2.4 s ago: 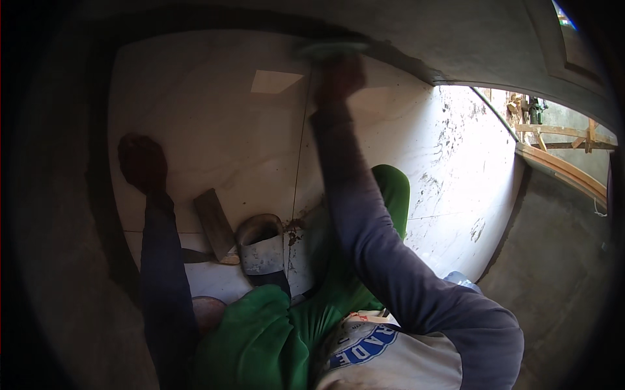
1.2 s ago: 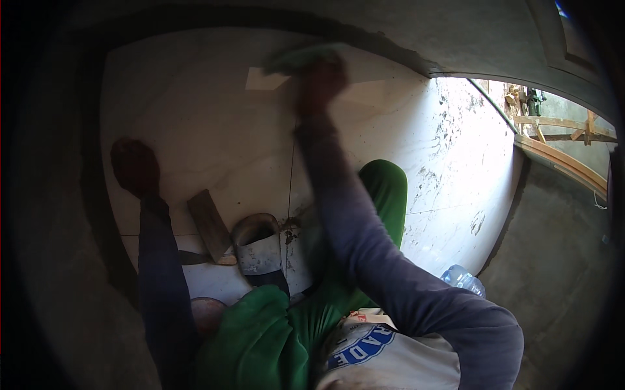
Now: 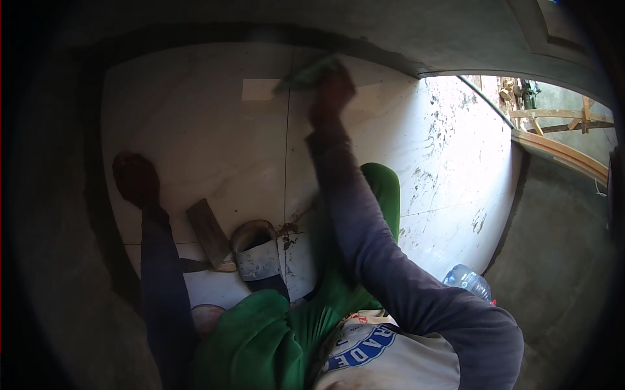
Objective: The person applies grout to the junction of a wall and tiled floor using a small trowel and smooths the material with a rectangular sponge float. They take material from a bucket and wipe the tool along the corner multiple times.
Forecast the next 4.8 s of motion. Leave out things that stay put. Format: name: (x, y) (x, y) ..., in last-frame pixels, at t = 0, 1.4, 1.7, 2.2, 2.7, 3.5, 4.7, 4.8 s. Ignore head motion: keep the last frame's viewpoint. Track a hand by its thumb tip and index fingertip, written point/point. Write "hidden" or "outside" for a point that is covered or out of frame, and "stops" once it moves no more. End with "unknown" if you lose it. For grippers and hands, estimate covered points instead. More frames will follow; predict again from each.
green rectangular sponge float: (307, 73) (200, 117) (183, 94) (141, 77) (236, 51) (363, 76) (245, 45) (257, 47)
left hand: (134, 157)/(128, 154) (191, 125)/(195, 104) (164, 90)/(172, 77) (142, 90)/(139, 77) (234, 53)/(221, 49) (354, 76)/(345, 70) (234, 48)/(221, 44) (265, 49)/(249, 45)
right hand: (325, 69)/(324, 64) (402, 108)/(399, 102) (421, 172)/(428, 170) (425, 178)/(433, 174) (415, 171)/(426, 166) (422, 173)/(434, 169) stops

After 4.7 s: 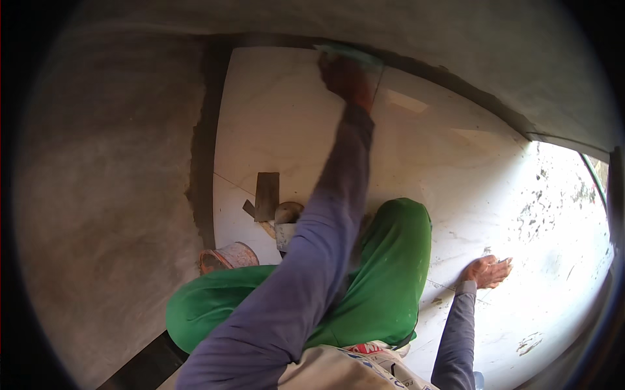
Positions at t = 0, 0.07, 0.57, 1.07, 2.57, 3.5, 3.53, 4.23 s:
green rectangular sponge float: (350, 55) (357, 59) (305, 53) (384, 86) (447, 117) (321, 74) (299, 71) (394, 94)
left hand: (336, 56)/(328, 49) (363, 62)/(351, 55) (286, 53)/(284, 46) (359, 78)/(358, 67) (430, 103)/(428, 90) (320, 76)/(318, 66) (301, 73)/(297, 63) (367, 82)/(365, 70)

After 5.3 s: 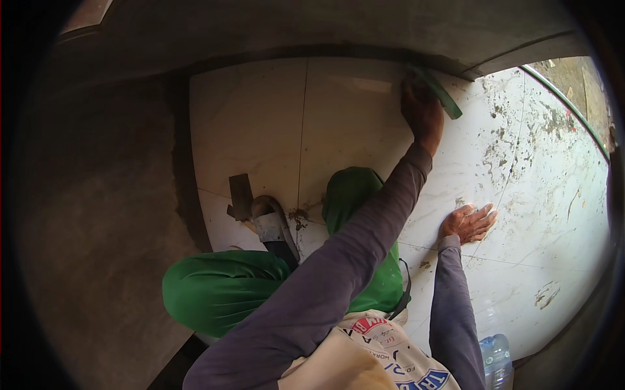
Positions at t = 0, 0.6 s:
green rectangular sponge float: (436, 91) (425, 85)

